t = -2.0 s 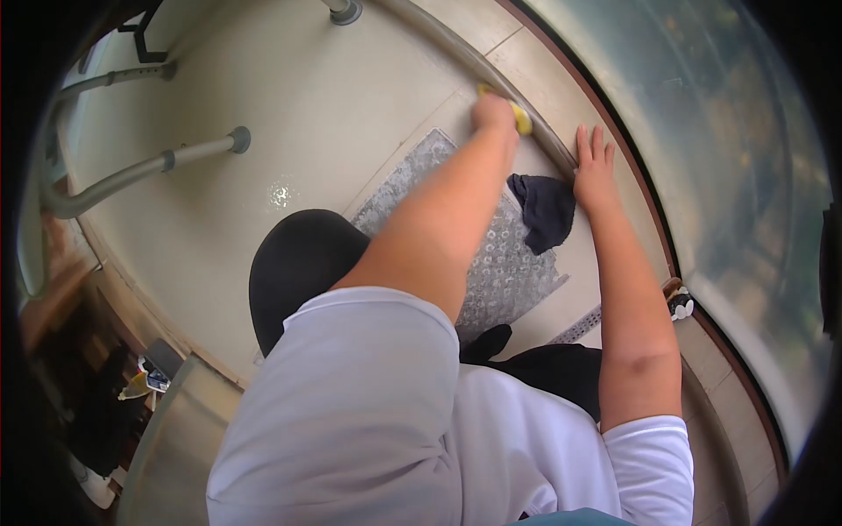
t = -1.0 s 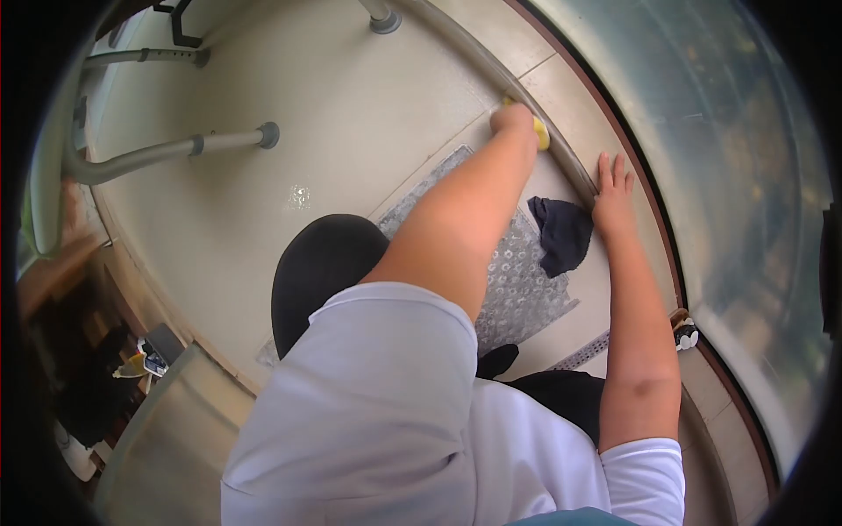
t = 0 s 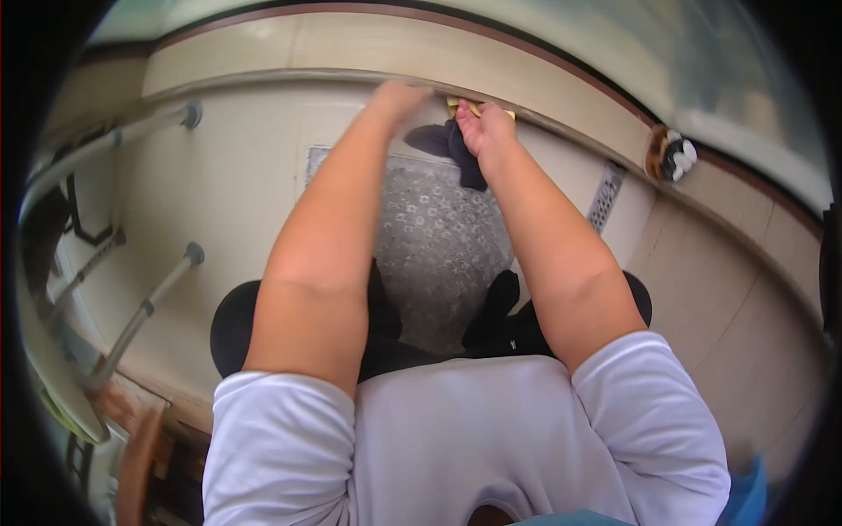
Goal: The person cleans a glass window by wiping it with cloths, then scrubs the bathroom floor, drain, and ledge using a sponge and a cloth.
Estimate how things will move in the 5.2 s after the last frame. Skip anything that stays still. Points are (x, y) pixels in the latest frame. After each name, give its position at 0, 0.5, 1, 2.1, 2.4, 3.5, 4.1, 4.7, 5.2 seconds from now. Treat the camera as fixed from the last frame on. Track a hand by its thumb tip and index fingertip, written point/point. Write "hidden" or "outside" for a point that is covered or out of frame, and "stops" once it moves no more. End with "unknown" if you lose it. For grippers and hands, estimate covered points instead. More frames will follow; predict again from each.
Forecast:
yellow sponge: (479, 110) (516, 122) (574, 148) (661, 196) (653, 190) (593, 156) (574, 183) stops
dark navy cloth: (454, 147) (454, 147) (454, 147) (510, 207) (517, 206) (498, 160) (532, 134) (715, 246) (713, 230)
left hand: (426, 92)/(417, 92) (455, 59)/(460, 65) (453, 58)/(448, 65) (526, 224)/(540, 208) (533, 222)/(546, 207) (519, 172)/(517, 151) (534, 156)/(545, 135) (557, 205)/(558, 190) (551, 213)/(549, 203)
right hand: (484, 108)/(477, 101) (524, 123)/(524, 118) (579, 150)/(588, 147) (660, 190)/(660, 187) (654, 187)/(658, 184) (597, 156)/(609, 163) (570, 154)/(555, 150) (720, 254)/(711, 249) (707, 223)/(704, 217)

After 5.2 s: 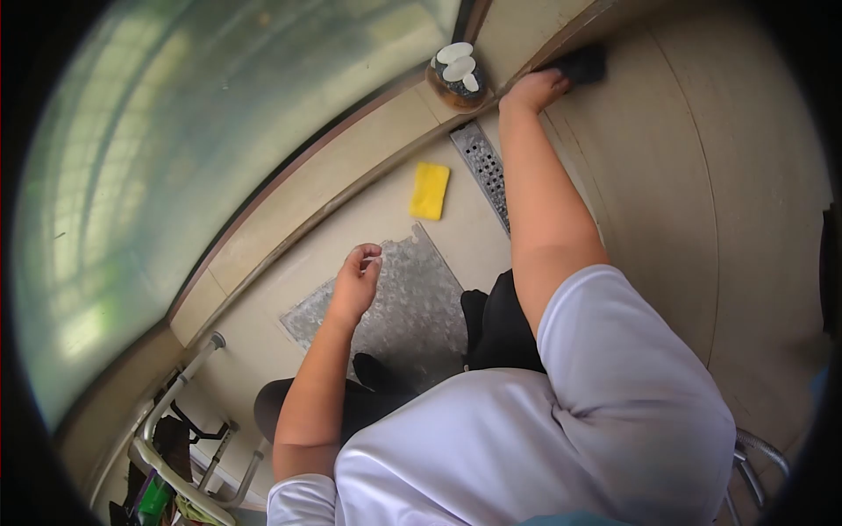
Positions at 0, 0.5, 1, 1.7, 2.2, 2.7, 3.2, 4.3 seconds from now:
yellow sponge: (429, 191) (429, 191) (429, 191) (429, 191) (406, 220) (406, 230) (488, 131) (533, 71)
dark navy cloth: (574, 67) (547, 65) (537, 92) (451, 140) (461, 136) (406, 182) stops
left hand: (379, 261)/(378, 253) (405, 218)/(405, 208) (379, 260)/(379, 253) (421, 220)/(421, 198) (409, 243)/(410, 234) (405, 240)/(403, 236) (437, 238)/(421, 213) (449, 246)/(442, 230)
right hand: (558, 72)/(560, 66) (543, 72)/(549, 74) (549, 92)/(559, 94) (466, 123)/(476, 122) (440, 137)/(450, 135) (397, 206)/(418, 197) (514, 114)/(501, 113) (551, 68)/(560, 66)

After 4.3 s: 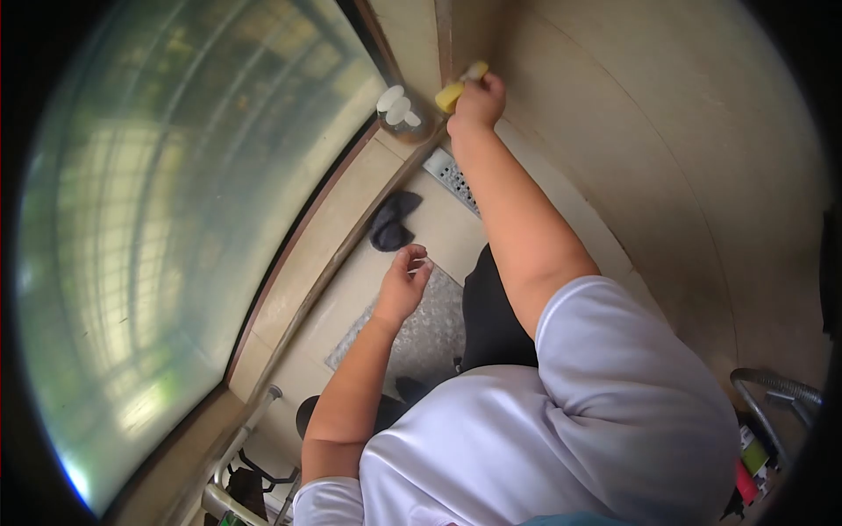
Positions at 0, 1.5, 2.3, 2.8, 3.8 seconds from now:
yellow sponge: (459, 87) (451, 109) (453, 86) (452, 113) (458, 90)
left hand: (430, 265)/(422, 254) (447, 156)/(426, 131) outside outside (386, 155)/(367, 149)
right hand: (465, 80)/(474, 75) (460, 92)/(463, 90) (464, 83)/(462, 81) (456, 101)/(454, 99) (459, 90)/(464, 87)

